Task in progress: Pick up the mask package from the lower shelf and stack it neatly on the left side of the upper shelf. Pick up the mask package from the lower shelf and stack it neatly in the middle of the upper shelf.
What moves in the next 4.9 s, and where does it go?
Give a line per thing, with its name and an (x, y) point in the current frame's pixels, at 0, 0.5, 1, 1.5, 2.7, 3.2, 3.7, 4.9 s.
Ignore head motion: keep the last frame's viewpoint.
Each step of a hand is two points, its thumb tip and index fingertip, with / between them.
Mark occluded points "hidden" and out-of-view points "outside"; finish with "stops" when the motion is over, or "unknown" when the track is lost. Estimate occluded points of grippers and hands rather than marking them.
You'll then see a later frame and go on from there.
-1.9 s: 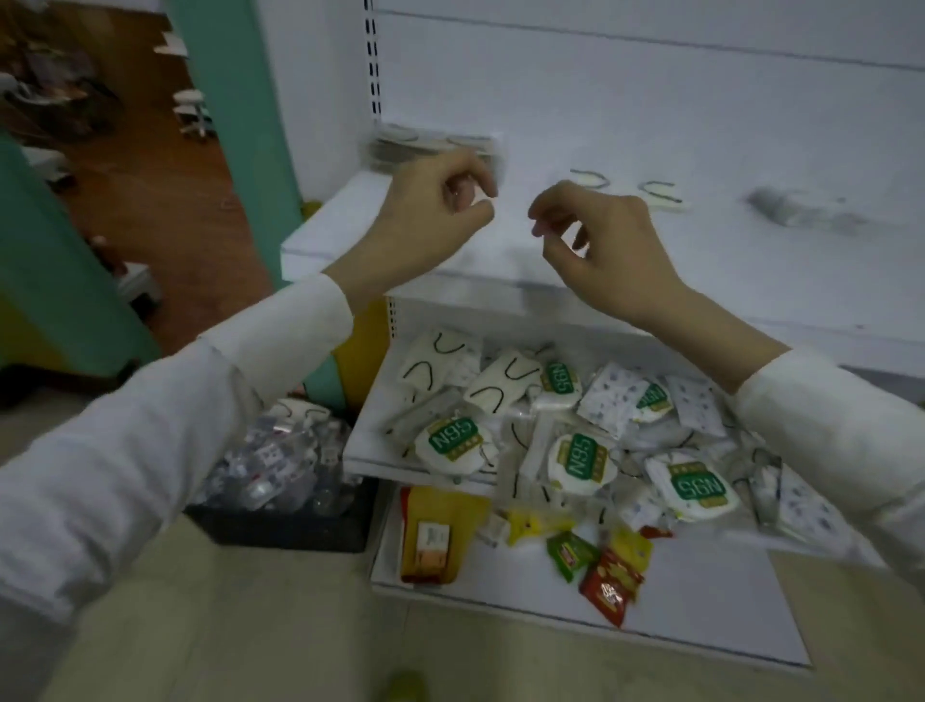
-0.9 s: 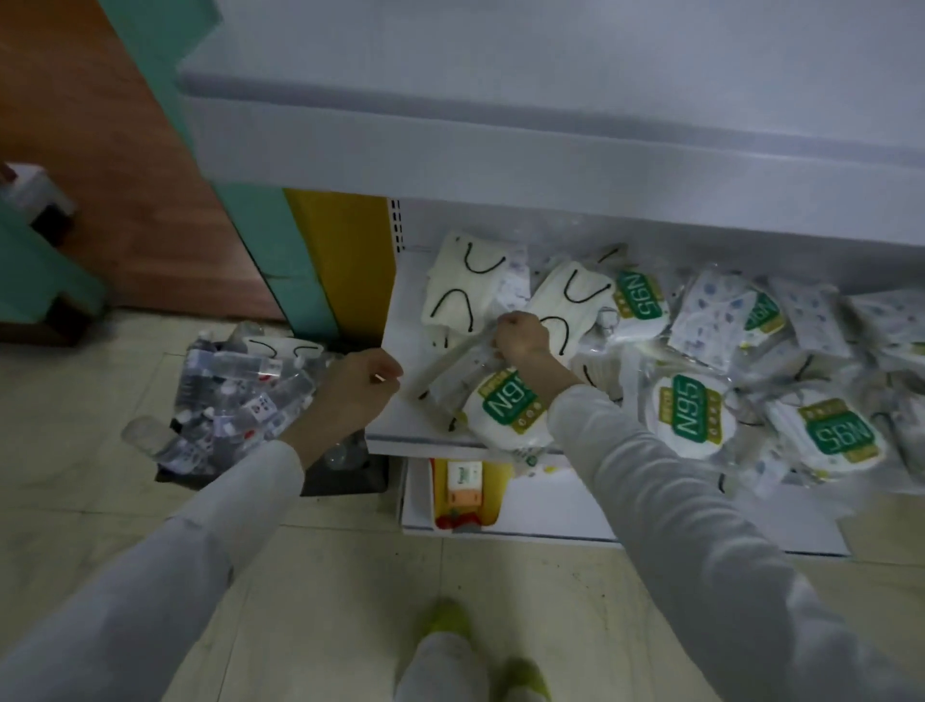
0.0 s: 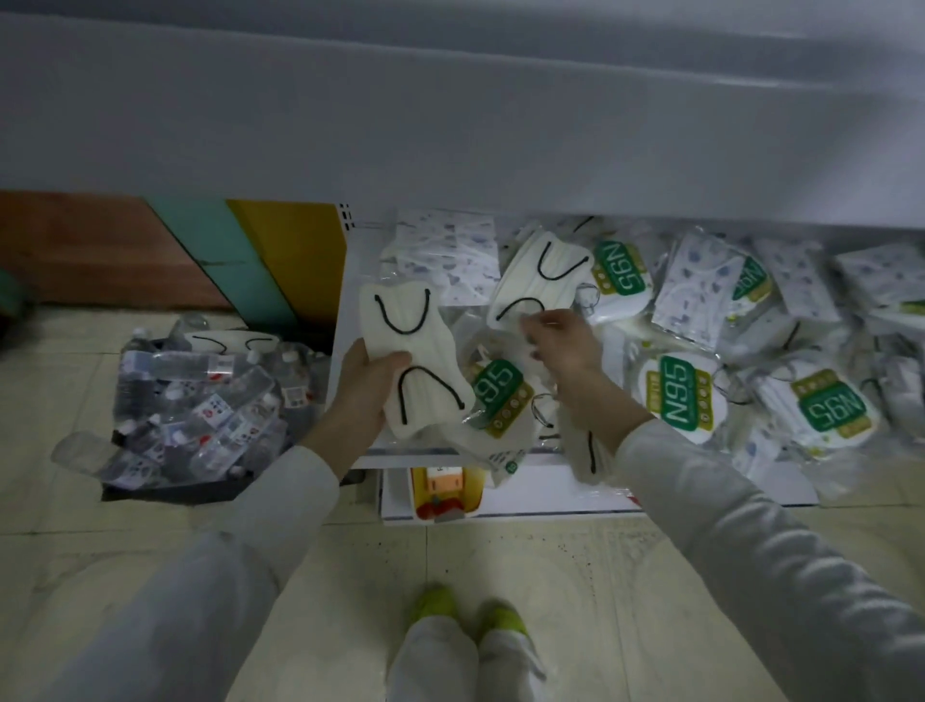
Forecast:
cream mask package with black loops: (415, 356) (405, 367) (474, 376) hidden hidden hidden hidden hidden
cream mask package with black loops: (541, 281) (545, 291) (483, 358) (558, 339) outside outside outside outside
left hand: (409, 353)/(404, 331) (385, 358)/(373, 339) (479, 335)/(468, 331) (566, 347)/(566, 311) outside outside outside unknown
right hand: (518, 318)/(525, 321) (555, 317)/(554, 311) (529, 377)/(559, 389) (654, 383)/(641, 374) outside outside outside outside

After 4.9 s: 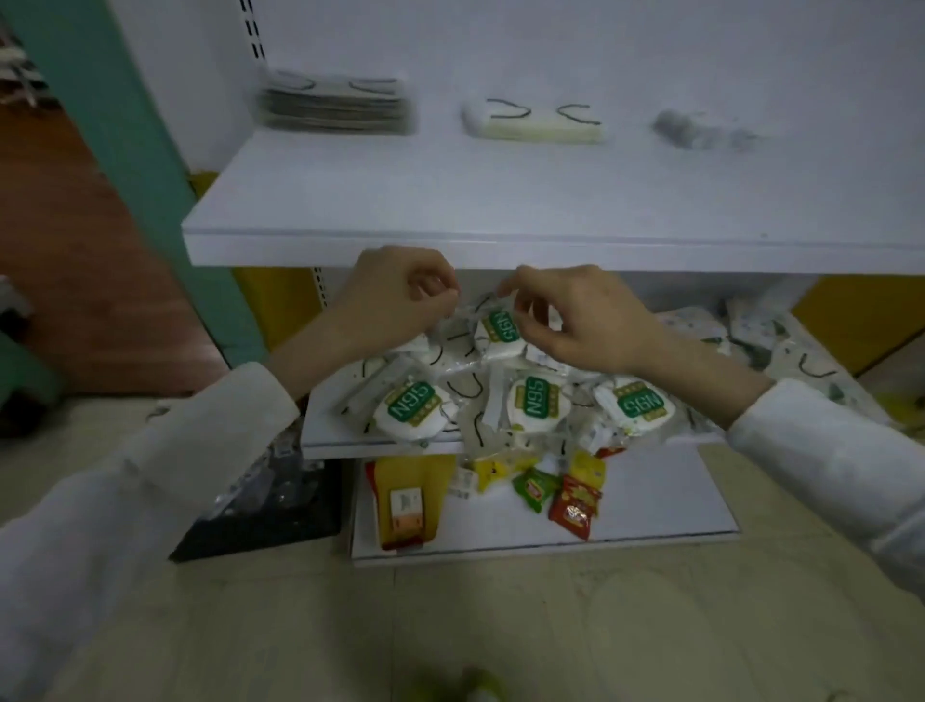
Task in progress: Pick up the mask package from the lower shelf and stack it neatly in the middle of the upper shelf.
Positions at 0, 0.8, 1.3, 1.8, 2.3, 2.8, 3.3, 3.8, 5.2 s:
blue-patterned white mask package: (382, 314) (382, 314) (383, 321) (398, 334) (414, 339) (437, 342) (435, 342) hidden hidden
blue-patterned white mask package: (549, 336) (549, 336) (549, 336) (549, 336) (549, 336) (554, 336) (550, 330) (474, 359) (588, 138)
left hand: (455, 293)/(462, 292) (358, 403)/(363, 401) (348, 391)/(356, 387) (356, 381)/(361, 378) (391, 354)/(392, 357) (419, 360)/(418, 351) (416, 361)/(412, 345) (439, 333)/(447, 337) (513, 136)/(518, 130)
right hand: (518, 309)/(502, 292) (444, 370)/(439, 375) (411, 315)/(426, 327) (431, 332)/(446, 332) (449, 355)/(446, 340) (568, 353)/(583, 358) (569, 332)/(568, 318) (507, 338)/(496, 332) (648, 159)/(666, 167)

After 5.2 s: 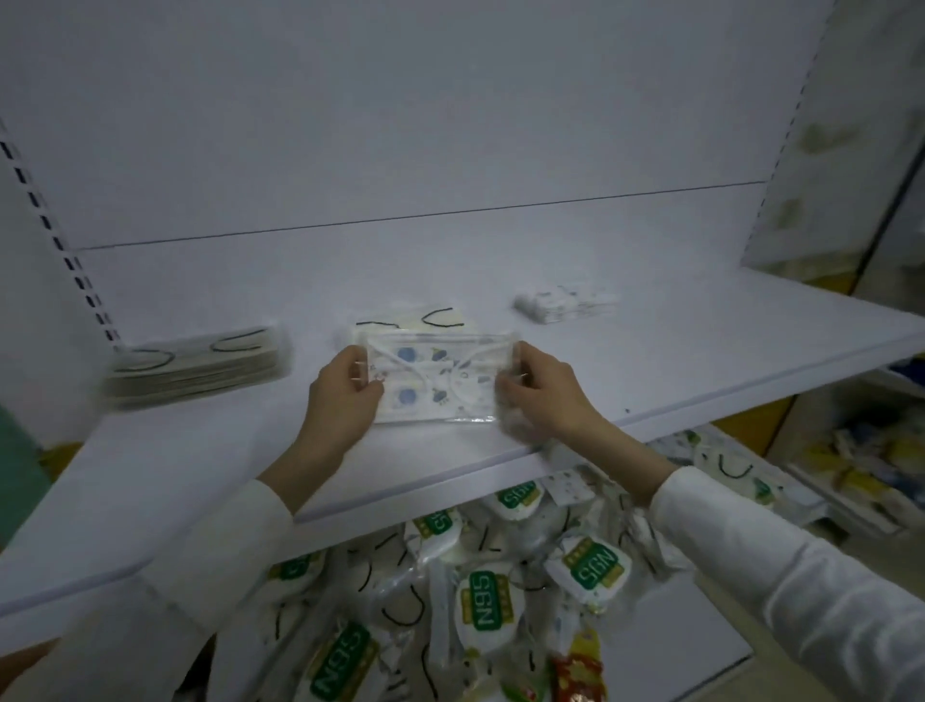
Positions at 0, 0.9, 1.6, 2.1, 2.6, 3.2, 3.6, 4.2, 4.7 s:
blue-patterned white mask package: (439, 378) (694, 279) (587, 270) (585, 279) (616, 290) (684, 315) hidden hidden hidden
N95 mask package: (344, 663) (344, 663) (344, 663) (344, 663) (344, 663) (344, 663) (344, 663) (344, 663) (314, 664)
left hand: (373, 382)/(376, 377) (628, 301)/(642, 283) (531, 278)/(534, 281) (537, 278)/(531, 281) (538, 321)/(525, 316) (271, 636)/(257, 623) outside outside outside
right hand: (503, 374)/(519, 383) (721, 284)/(726, 272) (608, 265)/(609, 266) (607, 266)/(600, 268) (599, 291)/(583, 279) (430, 518)/(392, 481) outside/(272, 699) (370, 624)/(370, 640) (316, 634)/(321, 606)

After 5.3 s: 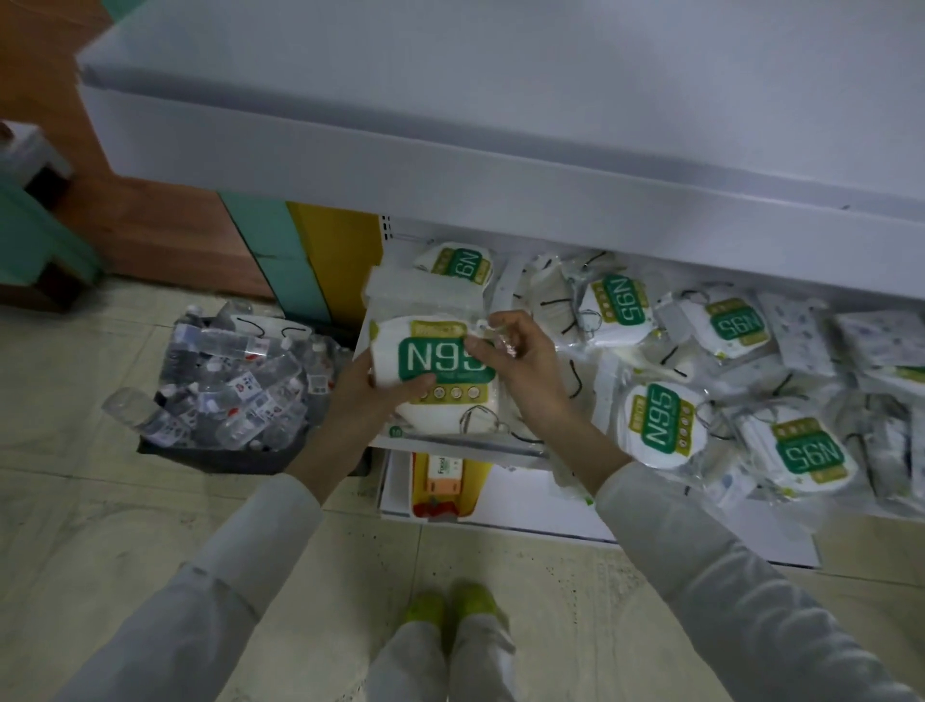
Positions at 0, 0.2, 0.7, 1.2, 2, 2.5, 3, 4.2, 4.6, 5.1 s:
N95 mask package: (439, 368) (387, 367) (321, 345) (361, 352) hidden hidden hidden hidden hidden hidden
N95 mask package: (458, 266) (458, 266) (456, 276) (514, 313) (523, 400) (544, 408) (536, 394) hidden hidden hidden
N95 mask package: (661, 420) (661, 420) (661, 420) (661, 420) (661, 420) (653, 420) (663, 400) (687, 413) outside hidden
left hand: (426, 378)/(413, 346) (376, 378)/(360, 351) (317, 360)/(298, 336) (354, 366)/(336, 338) (520, 413)/(500, 372) (526, 407)/(515, 381) (519, 396)/(506, 371) (573, 351)/(613, 360) outside unknown
right hand: (466, 341)/(482, 328) (491, 318)/(501, 318) (474, 294)/(487, 295) (568, 275)/(574, 270) (586, 354)/(589, 354) (687, 450)/(703, 474) (677, 428)/(682, 415) (728, 469)/(798, 477) outside unknown

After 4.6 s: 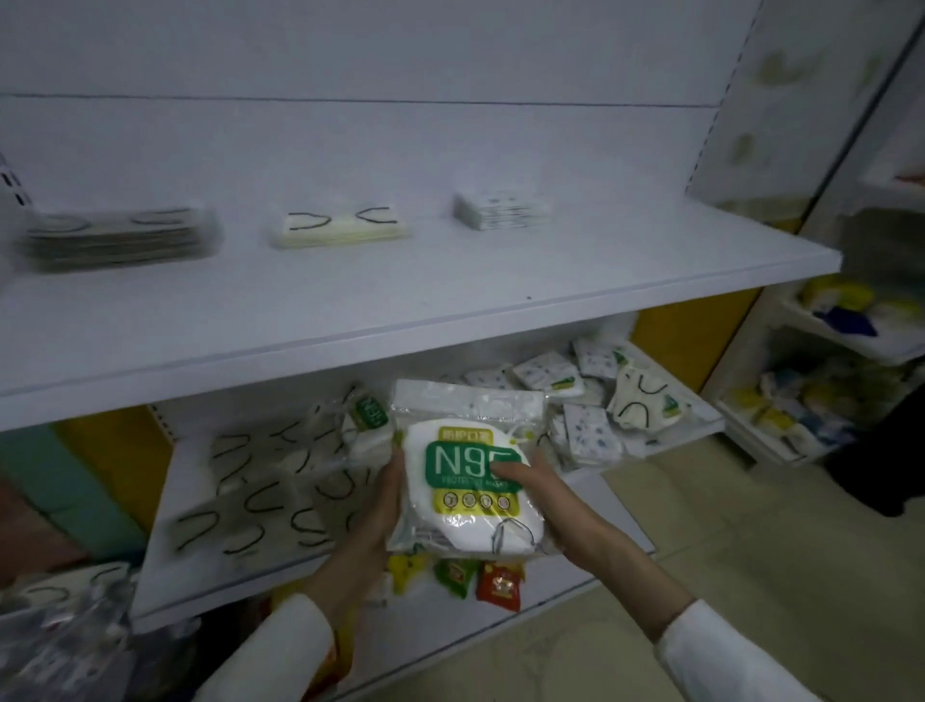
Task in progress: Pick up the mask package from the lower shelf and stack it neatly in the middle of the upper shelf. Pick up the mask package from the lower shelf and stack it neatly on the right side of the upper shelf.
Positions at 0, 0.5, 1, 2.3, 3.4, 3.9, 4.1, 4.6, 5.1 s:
N95 mask package: hidden hidden hidden (668, 202) (743, 194) hidden hidden hidden hidden
N95 mask package: hidden hidden hidden (668, 189) (743, 179) hidden hidden hidden hidden
N95 mask package: (470, 470) (777, 359) (817, 228) (660, 160) (746, 154) hidden hidden hidden hidden
left hand: (441, 427)/(444, 465) (740, 306)/(725, 330) (790, 185)/(778, 222) (623, 158)/(620, 177) (604, 238)/(589, 246) (352, 434)/(346, 440) (251, 534)/(260, 539) (218, 570)/(225, 575) (182, 597)/(194, 599)
right hand: (482, 467)/(494, 443) (805, 352)/(793, 341) (841, 223)/(826, 233) (653, 164)/(652, 178) (645, 224)/(624, 201) (429, 417)/(388, 402) (353, 474)/(328, 472) (276, 480)/(282, 491) (239, 492)/(229, 494)

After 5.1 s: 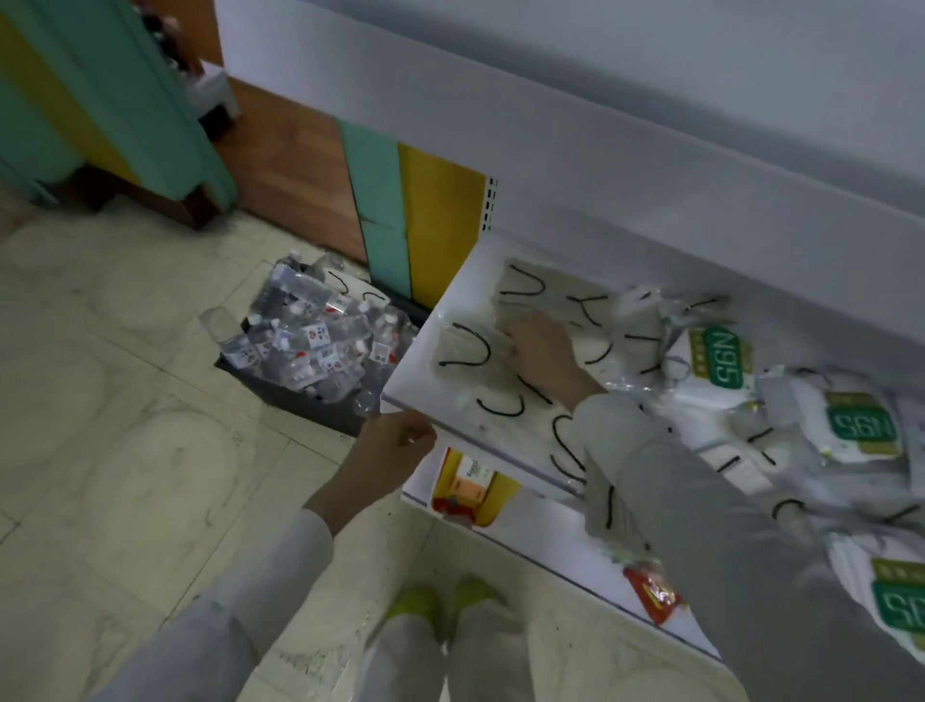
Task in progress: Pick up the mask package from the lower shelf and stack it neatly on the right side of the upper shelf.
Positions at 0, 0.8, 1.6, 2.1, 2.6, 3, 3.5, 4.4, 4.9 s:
gray mask package with black loops: (491, 362) (547, 412) (508, 416) (518, 431) hidden hidden hidden hidden hidden
gray mask package with black loops: (610, 504) (610, 504) (633, 469) (571, 501) (460, 450) (396, 402) (414, 389) hidden hidden
gray mask package with black loops: (556, 295) (556, 295) (556, 295) (556, 295) (556, 295) (554, 287) (529, 293) (458, 445) hidden
left hand: (425, 431)/(432, 439) (542, 414)/(538, 411) (497, 411)/(488, 409) (517, 419)/(509, 424) (478, 437)/(475, 411) (402, 401)/(399, 370) (414, 384)/(410, 358) (450, 447)/(468, 385) unknown
right hand: (518, 345)/(506, 337) (545, 425)/(556, 420) (670, 478)/(665, 479) (614, 444)/(582, 441) (474, 397)/(461, 344) (527, 352)/(546, 290) (565, 308)/(559, 302) (576, 466)/(625, 327) unknown

